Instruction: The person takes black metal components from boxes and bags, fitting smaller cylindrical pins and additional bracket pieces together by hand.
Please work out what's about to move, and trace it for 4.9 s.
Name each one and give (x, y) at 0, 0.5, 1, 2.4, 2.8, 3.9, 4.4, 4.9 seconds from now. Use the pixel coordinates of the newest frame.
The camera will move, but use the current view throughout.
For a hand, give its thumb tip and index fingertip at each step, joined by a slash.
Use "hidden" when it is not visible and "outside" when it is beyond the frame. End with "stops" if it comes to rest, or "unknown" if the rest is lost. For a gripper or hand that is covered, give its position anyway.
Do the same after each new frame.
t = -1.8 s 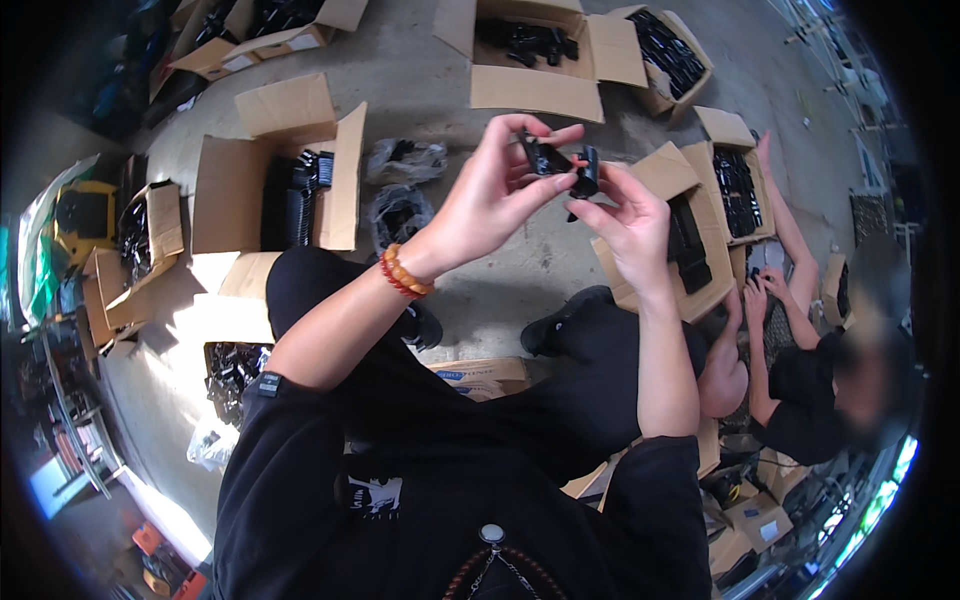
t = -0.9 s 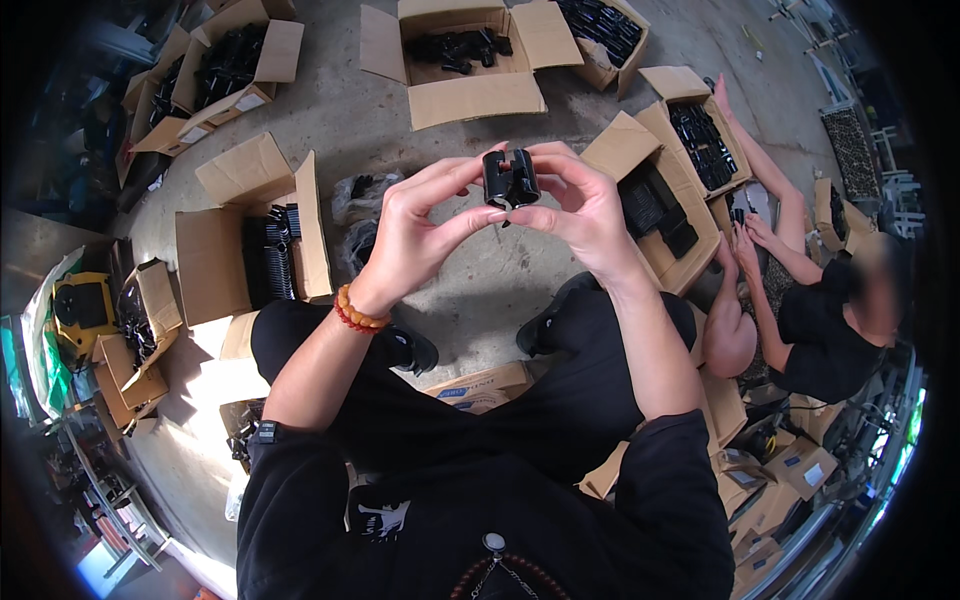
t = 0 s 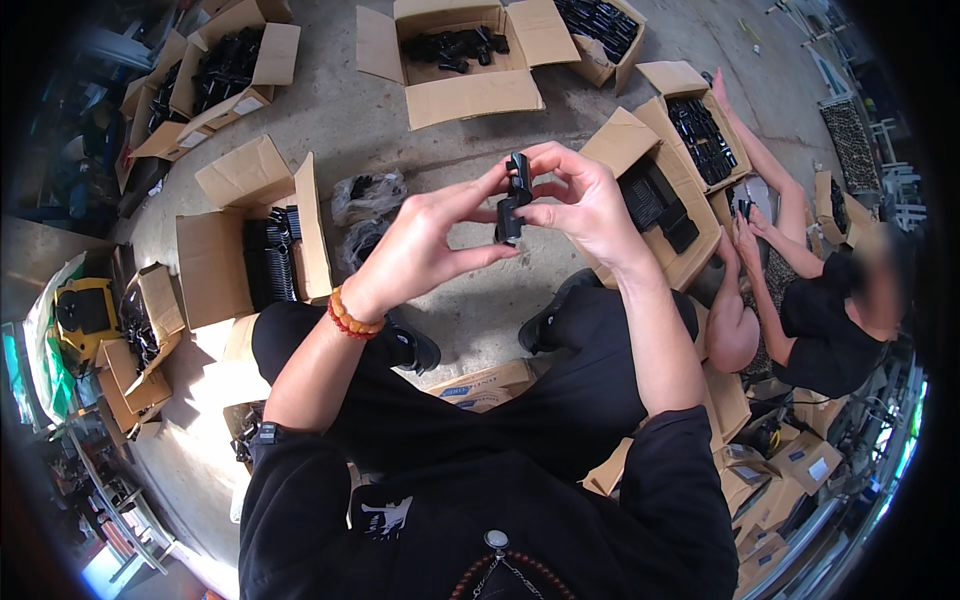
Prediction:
black metal clamp half: (507, 219) (485, 183) (496, 186) (505, 186) (508, 188) (499, 182) hidden hidden
left hand: (506, 249)/(509, 162) (492, 219)/(489, 138) (494, 223)/(498, 149) (502, 225)/(506, 149) (505, 232)/(508, 148) (495, 228)/(494, 146) (251, 132)/(241, 106) (210, 119)/(226, 97)
right hand: (518, 219)/(516, 177) (521, 212)/(514, 163) (523, 214)/(514, 166) (524, 217)/(517, 179) (527, 213)/(518, 175) (516, 210)/(509, 172) (434, 250)/(434, 247) (408, 270)/(415, 267)

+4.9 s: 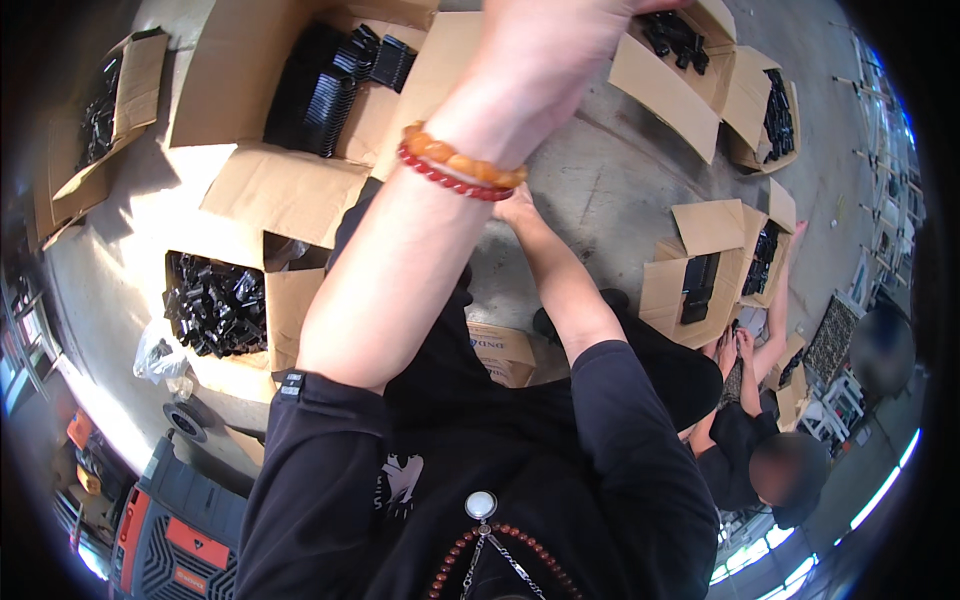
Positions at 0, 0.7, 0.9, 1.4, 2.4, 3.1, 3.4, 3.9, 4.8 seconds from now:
black metal clamp half: hidden (743, 30) (744, 73) (794, 290) (781, 308) (740, 269) (733, 253) (685, 30) outside
black metal clamp half: hidden (758, 37) (759, 80) (799, 297) (786, 314) (744, 278) (740, 262) (698, 37) outside
small black bolt: hidden hidden hidden (787, 322) (770, 306) hidden hidden hidden hidden
left hand: outside (751, 66)/outside (748, 106)/(738, 29) (778, 320)/(831, 221) (748, 330)/(815, 289) (725, 305)/(781, 239) (743, 261)/(730, 250) outside/(688, 31) outside
right hand: (476, 188)/(482, 187) (462, 165)/(468, 153) (478, 179)/(484, 157) (782, 326)/(791, 309) (762, 325)/(771, 303) (735, 284)/(728, 257) (742, 278)/(736, 246) (660, 89)/(642, 82) (512, 116)/(514, 111)

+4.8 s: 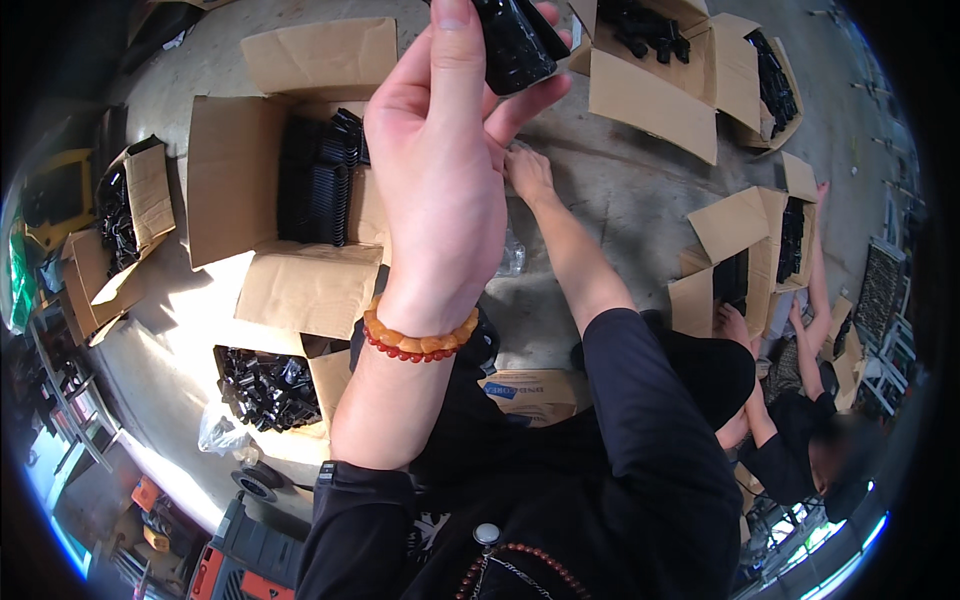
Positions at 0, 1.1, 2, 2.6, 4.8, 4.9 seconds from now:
black metal clamp half: (509, 37) (546, 35) (770, 354) (769, 362) (765, 356) (765, 356)
black metal clamp half: (523, 34) (561, 36) (772, 358) stops
left hand: (441, 5)/(513, 9) (495, 17)/(563, 32) (787, 348)/(766, 352) (784, 362)/(763, 356) (772, 354)/(756, 355) unknown
right hand: (503, 165)/(504, 159) (503, 147)/(508, 138) (772, 373)/(792, 373) (770, 386)/(793, 385) stops

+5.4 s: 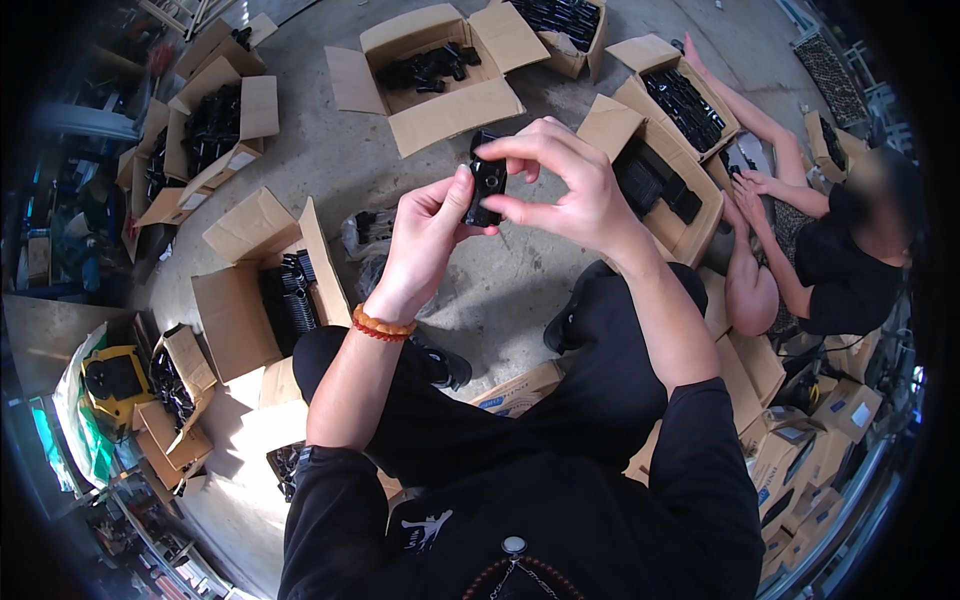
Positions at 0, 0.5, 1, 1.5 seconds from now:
right hand: (496, 202)/(497, 170) (500, 199)/(495, 168) (499, 202)/(498, 170) (498, 194)/(521, 181)

